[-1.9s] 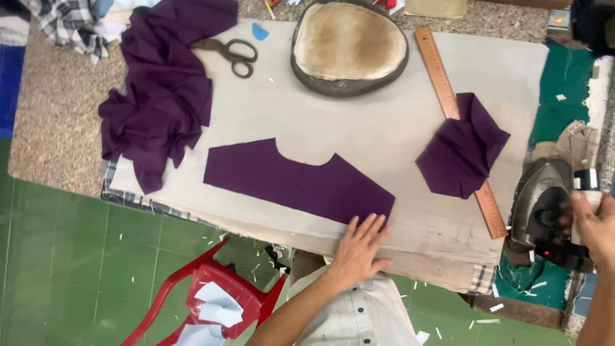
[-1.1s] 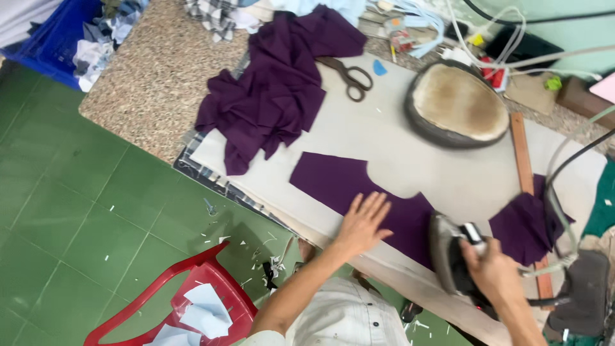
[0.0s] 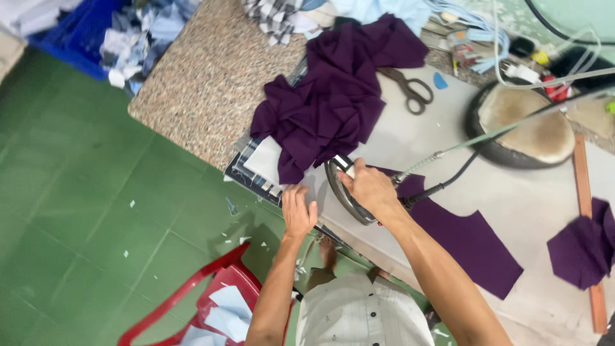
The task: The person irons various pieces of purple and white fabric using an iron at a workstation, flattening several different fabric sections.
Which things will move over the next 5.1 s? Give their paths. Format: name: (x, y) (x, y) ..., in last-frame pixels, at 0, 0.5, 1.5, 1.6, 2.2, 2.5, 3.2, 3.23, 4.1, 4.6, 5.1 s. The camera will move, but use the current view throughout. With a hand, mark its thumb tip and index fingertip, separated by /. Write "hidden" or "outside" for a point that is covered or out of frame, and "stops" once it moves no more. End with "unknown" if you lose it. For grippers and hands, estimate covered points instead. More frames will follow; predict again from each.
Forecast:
metal steam iron: (356, 190) (417, 199) (477, 238) (483, 241) (525, 279) (547, 314) (606, 338) (602, 332) (515, 211) (524, 210) (539, 214)
purple yoke piece with neckline cutout: (442, 226) (442, 226) (442, 226) (442, 226) (442, 226) (442, 226) (427, 221) (427, 219) (389, 203) (383, 202) (397, 196)
left hand: (314, 202)/(309, 188) (396, 195)/(395, 168) (393, 196)/(390, 167) (392, 196)/(389, 167) (389, 196)/(390, 169) (392, 197)/(389, 170) (497, 269)/(491, 269) (490, 261)/(484, 261) (356, 182)/(356, 189) (364, 183)/(353, 186) (389, 207)/(384, 202)
right hand: (340, 173)/(357, 174) (415, 176)/(425, 187) (483, 216)/(489, 229) (490, 221)/(495, 233) (534, 261)/(538, 274) (552, 303)/(558, 314) outside (613, 323)/outside (522, 195)/(536, 194) (544, 239)/(547, 218) (469, 237)/(495, 207)

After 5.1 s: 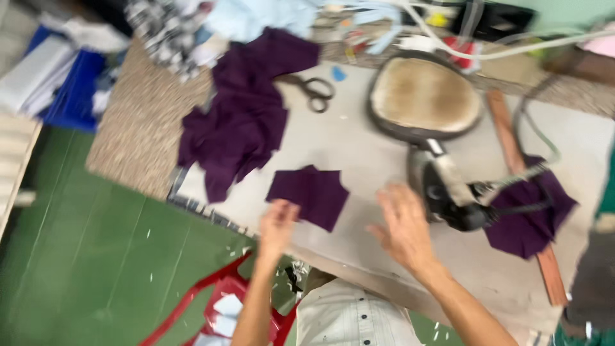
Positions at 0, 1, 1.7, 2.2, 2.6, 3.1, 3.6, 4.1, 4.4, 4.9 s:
metal steam iron: (447, 189) (447, 189) (447, 189) (447, 189) (447, 189) (447, 189) (447, 189) (470, 191) (433, 239) (440, 217)
purple yoke piece with neckline cutout: (309, 195) (320, 199) (297, 232) outside outside outside outside outside hidden hidden
left hand: (294, 208)/(292, 204) (312, 254)/(294, 228) (278, 305)/(277, 297) outside outside outside outside (308, 212)/(308, 205) (303, 150)/(294, 140) (303, 149)/(302, 152)
right hand: (370, 225)/(379, 192) (348, 212)/(339, 207) (302, 293)/(299, 287) outside outside (244, 328)/(234, 313) (381, 272)/(377, 255) (473, 183)/(495, 183) (444, 243)/(455, 237) (450, 220)/(457, 211)

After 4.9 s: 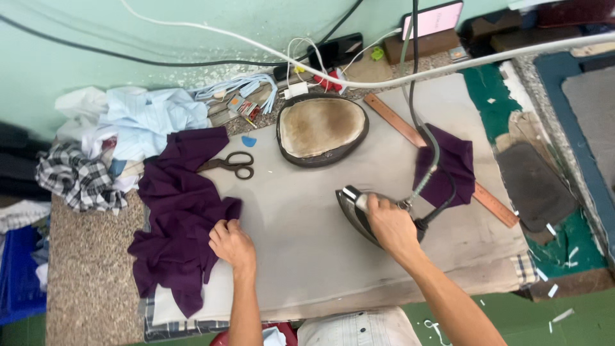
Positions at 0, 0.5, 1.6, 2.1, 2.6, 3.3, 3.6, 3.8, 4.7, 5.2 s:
metal steam iron: (370, 215) (363, 185) (361, 195) (361, 195) (361, 195) (365, 201) (436, 193) (452, 181) (458, 174) (458, 174)
long purple sleeve piece with curved edge: (223, 211) (272, 263) (187, 299) (255, 259) (297, 238) (297, 238) (297, 238) (297, 238) (353, 259) (329, 215)
folded angular purple fabric piece: (445, 168) (445, 168) (445, 168) (450, 164) (514, 123) hidden hidden hidden hidden hidden
wooden ruler: (440, 159) (440, 159) (440, 159) (440, 159) (440, 159) (440, 159) (442, 163) (463, 150) (445, 133) (445, 133)
left hand: (236, 221)/(236, 225) (311, 270)/(317, 266) (150, 321)/(155, 317) (240, 269)/(241, 269) (268, 294)/(257, 284) (288, 317)/(288, 317) (337, 273)/(343, 266) (338, 283)/(342, 275) (277, 250)/(268, 233) (223, 229)/(228, 213)
right hand: (376, 213)/(376, 203) (372, 175)/(373, 168) (204, 262)/(188, 229) (418, 194)/(416, 181) (507, 163)/(504, 168) (375, 190)/(371, 184) (451, 185)/(453, 180) (466, 165)/(472, 163) (414, 250)/(414, 248) (427, 215)/(425, 209)

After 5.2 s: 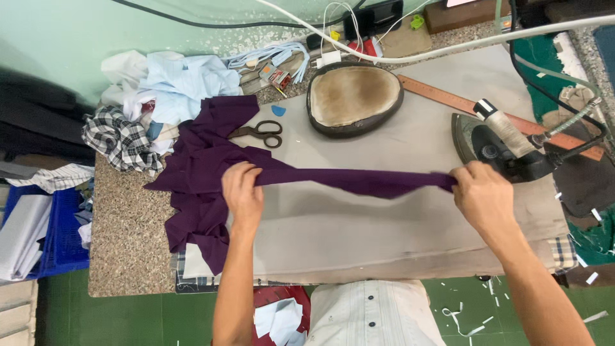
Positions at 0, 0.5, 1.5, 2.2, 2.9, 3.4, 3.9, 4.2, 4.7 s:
metal steam iron: (495, 146) (495, 146) (490, 141) (440, 207) (293, 233) (246, 245) (275, 231) (322, 214) (349, 208)
long purple sleeve piece with curved edge: (356, 181) (357, 208) (344, 221) stops
left hand: (253, 186)/(258, 170) (270, 239)/(278, 230) (423, 311)/(434, 294) (383, 215)/(364, 191) (244, 254)/(228, 246) (227, 276)/(220, 257) (259, 245)/(246, 223) (304, 221)/(288, 201) (306, 221)/(289, 200)
right hand: (457, 185)/(456, 178) (444, 223)/(438, 218) (512, 151)/(507, 122) (429, 192)/(449, 185) (273, 230)/(292, 214) (225, 243)/(246, 229) (260, 227)/(276, 221) (306, 202)/(322, 202) (334, 193)/(351, 195)

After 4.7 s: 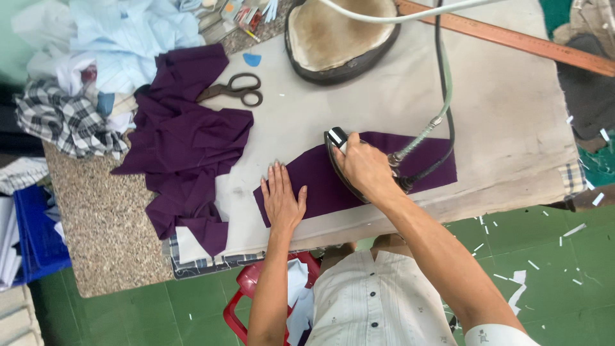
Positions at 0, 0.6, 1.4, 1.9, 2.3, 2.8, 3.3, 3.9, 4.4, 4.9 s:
metal steam iron: (354, 165) (451, 158) (306, 188) (263, 232) (341, 188) (464, 142) (499, 81) (497, 104) hidden hidden
long purple sleeve piece with curved edge: (332, 183) (332, 183) (332, 183) (332, 183) (332, 183) (332, 183) (332, 183) (348, 189) outside outside
left hand: (306, 185)/(284, 166) (307, 185)/(284, 166) (229, 296)/(198, 298) (233, 294)/(201, 289) (285, 201)/(260, 187) (289, 199)/(264, 182) (265, 208)/(244, 206) (278, 217)/(277, 224) outside outside
right hand: (336, 151)/(354, 151) (442, 141)/(464, 141) (282, 183)/(300, 165) (247, 241)/(257, 218) (321, 177)/(338, 171) (453, 119)/(473, 121) (507, 98)/(524, 67) (359, 221)/(358, 183) (315, 271)/(297, 286) outside

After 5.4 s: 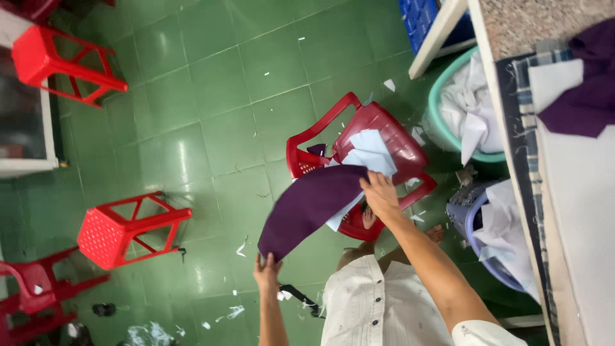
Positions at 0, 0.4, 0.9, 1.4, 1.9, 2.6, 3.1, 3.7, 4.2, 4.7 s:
long purple sleeve piece with curved edge: (309, 207) (337, 190) hidden hidden hidden hidden hidden hidden hidden hidden
small purple fabric piece: hidden hidden hidden hidden outside (614, 284) (599, 281) outside outside outside
left hand: (269, 255)/(257, 256) (341, 221)/(329, 205) outside outside outside outside outside outside (613, 124)/outside outside/(614, 86)
right hand: (372, 190)/(363, 180) (477, 271)/(482, 260) outside outside outside outside outside outside outside outside

